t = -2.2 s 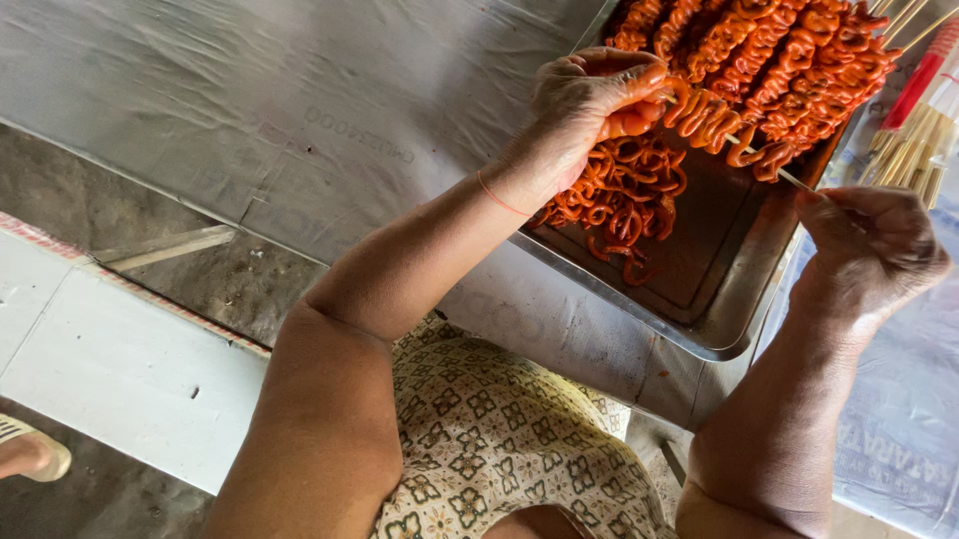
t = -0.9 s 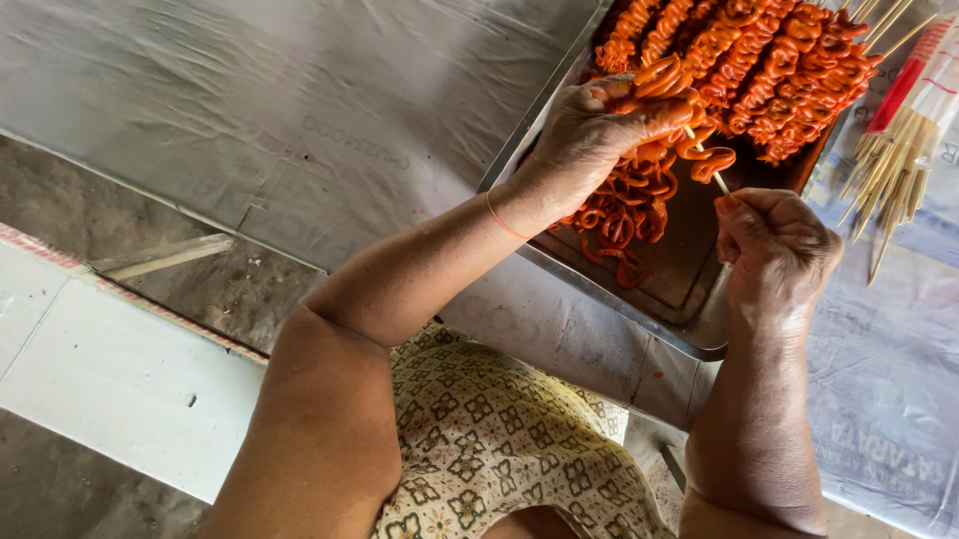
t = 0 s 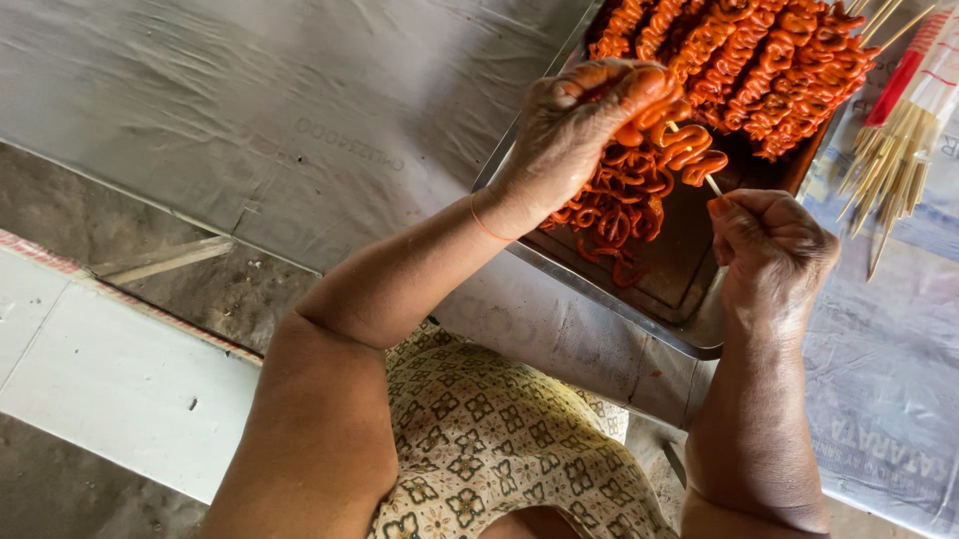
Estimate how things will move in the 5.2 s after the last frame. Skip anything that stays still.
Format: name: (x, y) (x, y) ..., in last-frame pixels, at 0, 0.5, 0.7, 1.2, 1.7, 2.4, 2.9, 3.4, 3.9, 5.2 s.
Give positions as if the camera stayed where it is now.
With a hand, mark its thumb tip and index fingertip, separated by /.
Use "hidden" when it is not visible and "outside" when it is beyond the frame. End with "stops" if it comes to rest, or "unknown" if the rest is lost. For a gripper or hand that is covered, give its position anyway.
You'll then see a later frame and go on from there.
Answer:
left hand: (634, 90)/(658, 79) (677, 126)/(687, 113) (676, 125)/(686, 110) (691, 159)/(692, 142) (678, 160)/(645, 159) (662, 106)/(668, 124) (681, 129)/(693, 123) (672, 113)/(685, 121) (684, 151)/(697, 144) (711, 189)/(713, 146)
right hand: (723, 202)/(722, 205) (718, 200)/(719, 201) (718, 198)/(718, 200) (707, 200)/(703, 208) (716, 204)/(708, 207) (725, 205)/(719, 208) (727, 210)/(720, 208) (726, 210)/(721, 208) (715, 207)/(716, 206) (720, 184)/(741, 191)

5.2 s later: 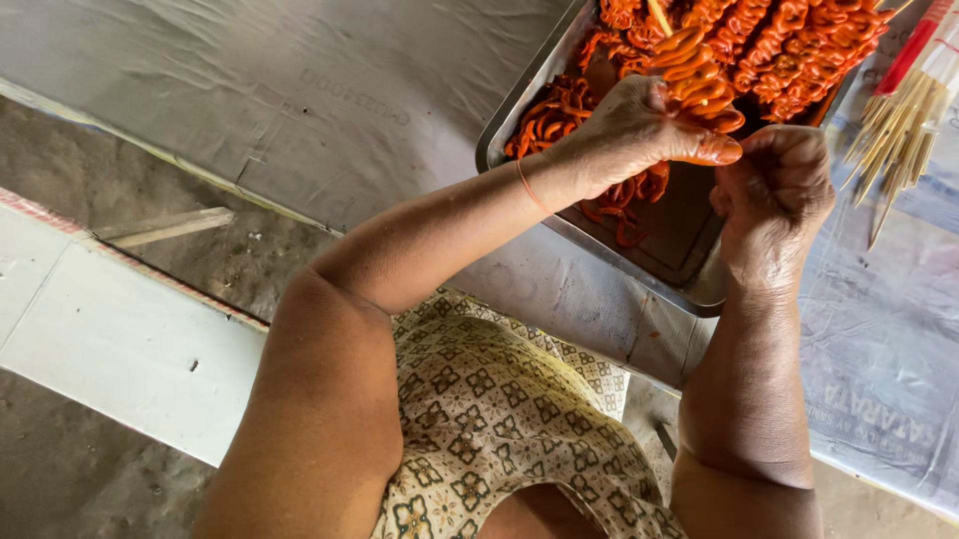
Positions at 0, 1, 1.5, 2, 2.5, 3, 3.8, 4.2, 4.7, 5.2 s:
bamboo skewer threaded with orange intestine: (694, 75) (839, 55) (848, 62) (892, 68) (862, 66) (849, 52) (715, 78) (710, 83) stops
orange marinated intestine strand: hidden (661, 91) (663, 82) (666, 72) (632, 92) (651, 80) (646, 24) (650, 30) (660, 24) (644, 45)
left hand: (727, 154)/(731, 109) (666, 102)/(653, 102) (655, 174)/(649, 172) (667, 62)/(671, 62) (618, 93)/(617, 97) (660, 84)/(653, 63) outside outside outside outside
right hand: (736, 150)/(757, 157) (820, 140)/(837, 137) (825, 144)/(836, 142) (862, 139)/(877, 147) (849, 148)/(860, 147) (826, 156)/(840, 148) (766, 168)/(762, 160) stops

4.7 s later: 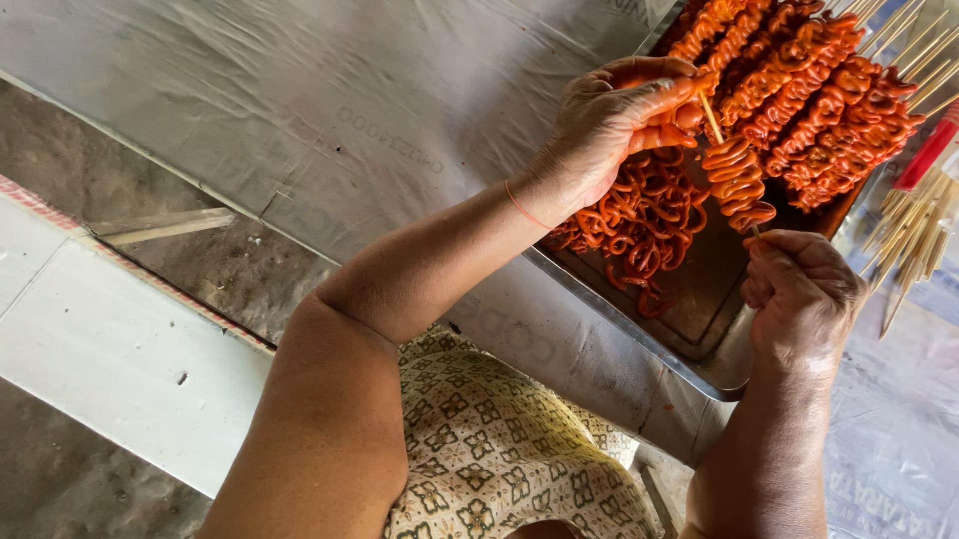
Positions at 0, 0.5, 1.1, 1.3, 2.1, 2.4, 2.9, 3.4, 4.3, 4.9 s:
bamboo skewer threaded with orange intestine: (730, 165) (725, 168) (725, 172) (725, 173) (758, 184) (755, 179) (745, 173) (752, 175) (743, 173) (730, 171)
orange marinated intestine strand: (685, 109) (669, 126) (669, 134) (678, 163) (697, 130) (701, 124) (702, 139) (706, 141) (698, 145) (698, 155)
left hand: (677, 80)/(691, 72) (676, 79)/(691, 80) (686, 92)/(704, 88) (711, 126)/(722, 132) (686, 105)/(698, 100) (682, 100)/(694, 92) (694, 117)/(706, 111) (694, 122)/(697, 119) (688, 106)/(692, 101) (709, 130)/(716, 129)
right hand: (768, 248)/(764, 241) (767, 248)/(766, 241) (761, 251)/(758, 245) (760, 249)/(755, 245) (824, 261)/(834, 248) (812, 253)/(816, 250) (787, 241)/(791, 239) (799, 246)/(813, 247) (794, 250)/(805, 253) (762, 239)/(765, 234)

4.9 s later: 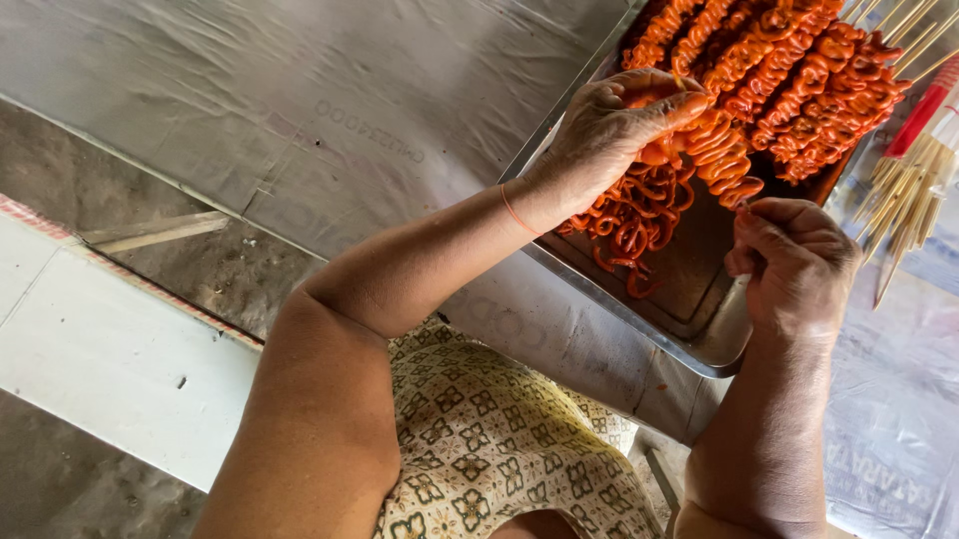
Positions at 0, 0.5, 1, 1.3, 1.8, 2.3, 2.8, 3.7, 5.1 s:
bamboo skewer threaded with orange intestine: (716, 147) (752, 140) (745, 148) (739, 148) (734, 141) (735, 151) (743, 159) (730, 142) (709, 154)
orange marinated intestine strand: (682, 132) (711, 107) (706, 110) (706, 111) (708, 107) (699, 123) (703, 134) (707, 117) (689, 132)
left hand: (691, 106)/(700, 104) (672, 89)/(682, 82) (666, 81)/(680, 70) (671, 89)/(683, 77) (679, 100)/(693, 88) (668, 98)/(676, 96) (671, 92)/(678, 93) (681, 96)/(687, 86) (716, 137)/(716, 132)
right hand: (751, 214)/(755, 209) (799, 215)/(807, 216) (806, 228)/(813, 220) (791, 221)/(799, 224) (776, 213)/(779, 210) (804, 220)/(804, 220) (817, 233)/(829, 222) (781, 218)/(791, 219) (762, 212)/(772, 219)

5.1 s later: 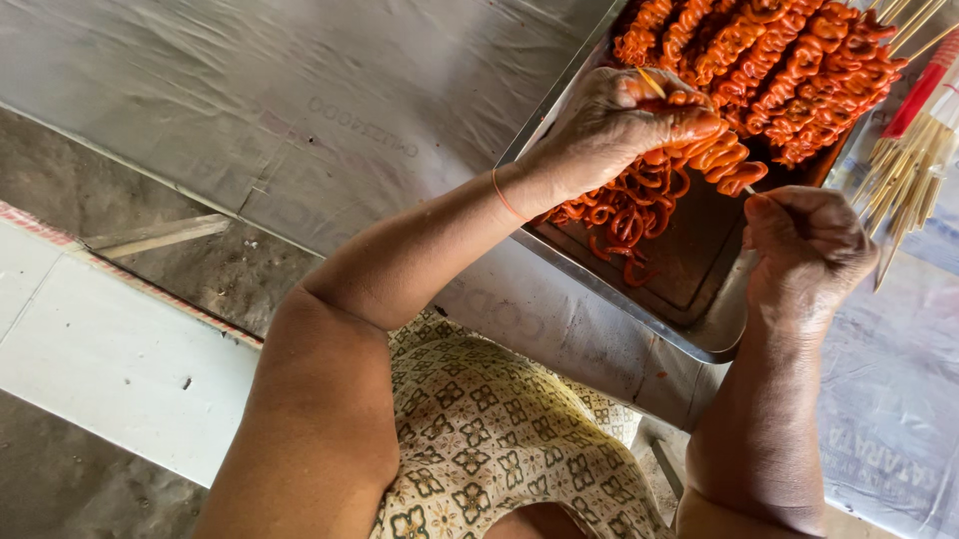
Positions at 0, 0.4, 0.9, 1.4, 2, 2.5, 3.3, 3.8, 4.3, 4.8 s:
bamboo skewer threaded with orange intestine: (704, 142) (711, 129) (898, 95) (905, 110) (921, 126) (928, 132) (941, 119) (802, 87) (741, 108) (732, 111)
orange marinated intestine strand: hidden hidden hidden hidden (681, 155) (689, 88) (658, 76) (670, 71) (661, 65) (658, 70)
left hand: (710, 124)/(711, 119) (715, 118)/(717, 107) (698, 155)/(692, 157) (672, 135)/(661, 128) (660, 161)/(655, 168) (654, 109)/(659, 114) (700, 53)/(688, 72) (681, 33)/(690, 32) (661, 29)/(676, 15) (668, 33)/(681, 19)
right hand: (760, 200)/(770, 206) (770, 193)/(758, 205) (874, 178)/(874, 193) (880, 176)/(885, 192) (896, 181)/(890, 202) (915, 182)/(894, 202) (905, 184)/(897, 206) (824, 182)/(831, 185) (789, 192)/(789, 194) (782, 185)/(785, 187)

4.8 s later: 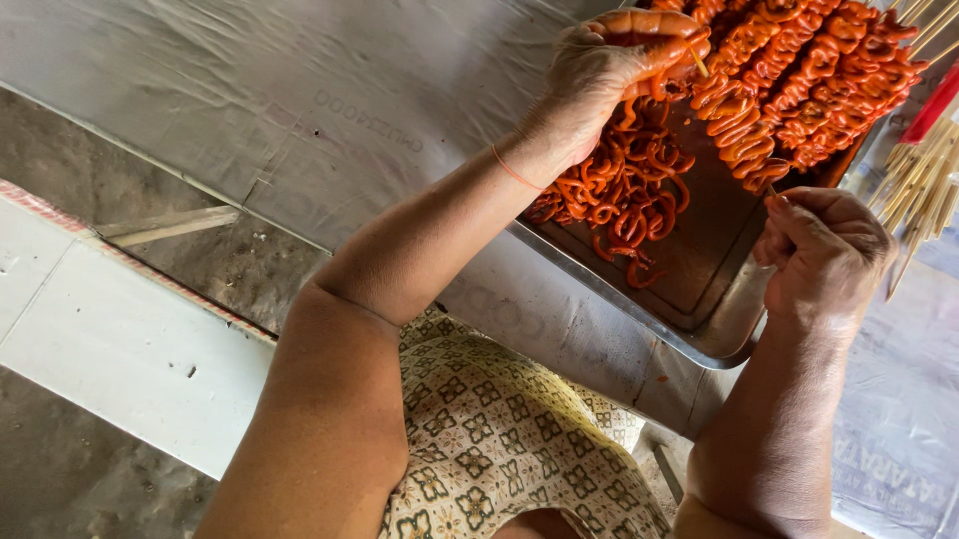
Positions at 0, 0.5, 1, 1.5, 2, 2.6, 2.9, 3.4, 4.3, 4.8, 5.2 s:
bamboo skewer threaded with orange intestine: (734, 121) (732, 120) (723, 124) (728, 125) (747, 128) (749, 128) (745, 127) (772, 125) (752, 125) (738, 122) (758, 115)
orange marinated intestine strand: (659, 78) (667, 87) (679, 86) (686, 83) (674, 98) (687, 84) (688, 95) (684, 94) (688, 87) (685, 102) (705, 83)
left hand: (669, 40)/(684, 26) (679, 46)/(694, 38) (720, 112)/(724, 95) (718, 104)/(683, 103) (686, 58)/(695, 56) (680, 54)/(692, 39) (688, 76)/(697, 62) (690, 80)/(697, 72) (683, 62)/(688, 54) (690, 81)/(694, 80) (697, 93)/(715, 66)
right hand: (784, 198)/(787, 200) (778, 198)/(780, 197) (770, 197)/(772, 195) (769, 201)/(773, 200) (802, 205)/(810, 208) (803, 206)/(809, 211) (794, 198)/(803, 203) (811, 199)/(828, 205) (812, 201)/(836, 209) (789, 200)/(816, 203) (800, 202)/(796, 206)

